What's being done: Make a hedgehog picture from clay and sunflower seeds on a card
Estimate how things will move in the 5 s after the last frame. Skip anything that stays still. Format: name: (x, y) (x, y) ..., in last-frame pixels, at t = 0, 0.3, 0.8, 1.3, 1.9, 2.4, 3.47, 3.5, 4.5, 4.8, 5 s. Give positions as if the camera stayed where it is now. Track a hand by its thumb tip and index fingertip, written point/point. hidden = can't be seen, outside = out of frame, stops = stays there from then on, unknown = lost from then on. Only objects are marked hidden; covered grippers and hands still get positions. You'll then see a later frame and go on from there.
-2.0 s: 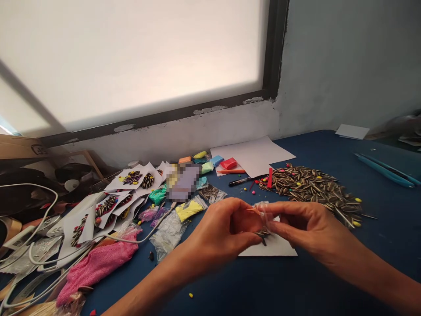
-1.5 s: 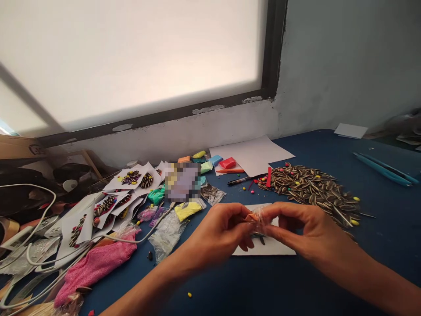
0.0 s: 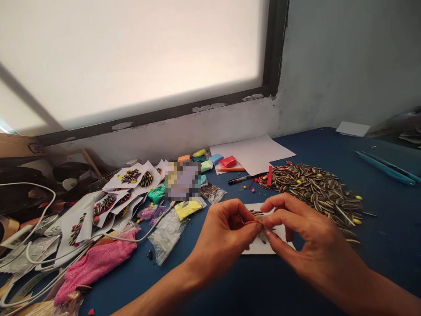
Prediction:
small clear plastic bag of orange clay: (259, 223) (250, 208) (249, 208) (226, 193) (234, 187) stops
small bit of orange clay: hidden hidden (283, 201) (269, 206) (266, 220) hidden hidden hidden hidden hidden hidden
left hand: (272, 225)/(257, 232) (253, 209)/(244, 213) (257, 203)/(248, 208) (224, 182)/(220, 178) (272, 213)/(273, 231) (266, 217)/(250, 216) (257, 201)/(245, 222) (256, 199)/(242, 224) (267, 220)/(263, 221) (265, 212)/(257, 226) (264, 211)/(257, 229)
right hand: (268, 225)/(261, 233) (267, 221)/(272, 232) (283, 197)/(283, 211) (268, 207)/(266, 214) (260, 221)/(253, 232) (266, 209)/(284, 227) (270, 197)/(291, 207) (270, 197)/(295, 210) (278, 193)/(282, 200) (273, 201)/(281, 209) (262, 230)/(265, 225)

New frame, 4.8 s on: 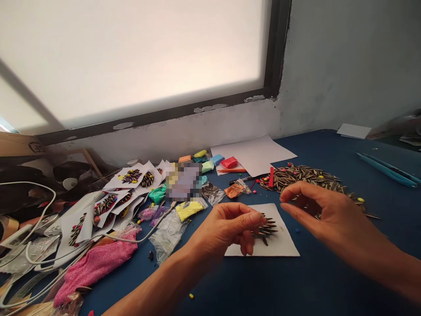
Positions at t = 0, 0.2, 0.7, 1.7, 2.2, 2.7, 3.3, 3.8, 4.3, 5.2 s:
small bit of orange clay: hidden hidden (265, 223) (269, 228) (274, 225) (279, 222) (271, 215) (271, 213) (272, 211) (266, 209)
left hand: (268, 214)/(260, 228) (267, 212)/(259, 230) (272, 213)/(266, 242) (280, 223)/(270, 239) (268, 223)/(266, 224) (261, 204)/(252, 215) (262, 207)/(251, 218) (257, 199)/(245, 216) (260, 210)/(251, 211) (255, 197)/(242, 210)
right hand: (276, 203)/(284, 210) (265, 232)/(268, 227) (268, 225)/(260, 230) (275, 225)/(270, 238) (290, 207)/(283, 204) (273, 217)/(274, 225) (269, 215)/(268, 222) (272, 209)/(282, 229) (268, 211)/(270, 220) (265, 207)/(264, 216)

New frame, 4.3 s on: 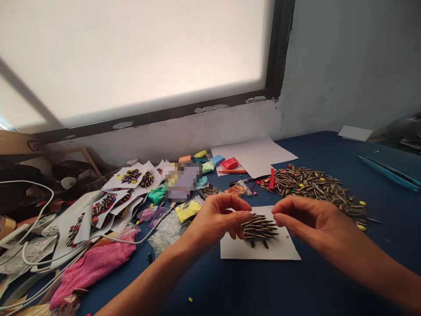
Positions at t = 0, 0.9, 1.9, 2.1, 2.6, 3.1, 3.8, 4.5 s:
small bit of orange clay: (273, 214) (267, 212) (251, 213) (249, 213) hidden hidden hidden hidden
left hand: (262, 214)/(252, 214) (257, 201)/(242, 212) (253, 209)/(247, 209) (254, 209)/(248, 210) (263, 209)/(257, 223) (255, 228)/(254, 202) (248, 251)/(252, 215) (248, 250)/(252, 215)
right hand: (269, 215)/(271, 223) (266, 210)/(265, 219) (253, 211)/(248, 221) (251, 212)/(246, 222) (253, 220)/(258, 216) (274, 206)/(272, 211) (271, 219)/(265, 219) (270, 219)/(269, 228)

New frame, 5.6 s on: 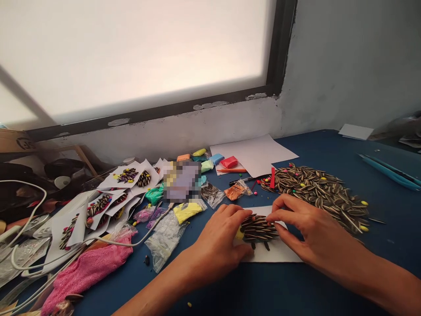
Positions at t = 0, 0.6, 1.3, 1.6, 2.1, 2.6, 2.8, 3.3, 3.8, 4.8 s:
small clear plastic bag of orange clay: (237, 190) (238, 189) (266, 197) (272, 203) (279, 214) (284, 220) (283, 222) (282, 232) (255, 197) (228, 189)
left hand: (248, 254)/(252, 216) (230, 196)/(235, 190) (260, 209)/(258, 213) (276, 197)/(268, 208) (283, 208)/(273, 211) (288, 214)/(277, 227) (291, 215)/(275, 234) (284, 223)/(272, 234) (255, 190)/(251, 196) (231, 188)/(232, 178)
right hand: (276, 222)/(269, 229) (279, 210)/(270, 213) (280, 199)/(274, 201) (277, 203)/(272, 215) (277, 213)/(285, 212) (281, 218)/(270, 217) (281, 214)/(272, 221) (285, 217)/(280, 227) (293, 209)/(291, 227) (278, 219)/(286, 230)

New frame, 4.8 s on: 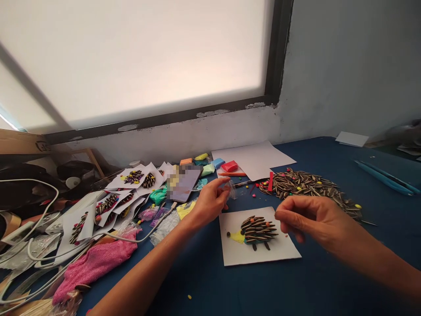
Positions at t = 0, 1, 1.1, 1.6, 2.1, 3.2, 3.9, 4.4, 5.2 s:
small clear plastic bag of orange clay: (227, 190) (231, 194) (231, 195) (231, 191) (236, 190) (239, 191) (241, 192) (240, 192) (238, 190)
small bit of orange clay: hidden (270, 219) (269, 214) (264, 215) (260, 224) (255, 223) (255, 226) (250, 222) hidden
left hand: (230, 191)/(231, 181) (229, 196)/(233, 186) (229, 196)/(233, 186) (231, 193)/(233, 184) (237, 190)/(236, 190) (236, 192)/(238, 190) (238, 193)/(240, 191) (238, 193)/(240, 191) (237, 189)/(238, 188)
right hand: (270, 215)/(279, 227) (264, 217)/(272, 228) (264, 214)/(279, 232) (261, 213)/(261, 225) (257, 220)/(262, 232) (256, 221)/(256, 232) (256, 224)/(255, 233) (257, 223)/(250, 226) (256, 220)/(268, 235)

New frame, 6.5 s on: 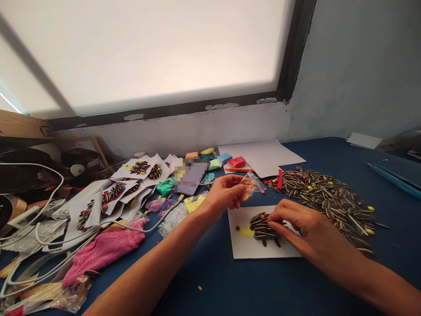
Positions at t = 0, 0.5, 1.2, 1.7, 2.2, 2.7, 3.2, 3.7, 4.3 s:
small clear plastic bag of orange clay: (251, 185) (252, 185) (242, 184) (244, 188) stops
left hand: (249, 186)/(249, 185) (248, 185)/(250, 184) (237, 183)/(238, 186) (241, 187)/(240, 189) stops
right hand: (267, 219)/(268, 231) (272, 214)/(268, 220) (275, 230)/(274, 239) (272, 228)/(270, 237) (271, 227)/(273, 239) (273, 221)/(275, 233) (272, 224)/(267, 231) (273, 226)/(263, 231) (280, 224)/(265, 227)

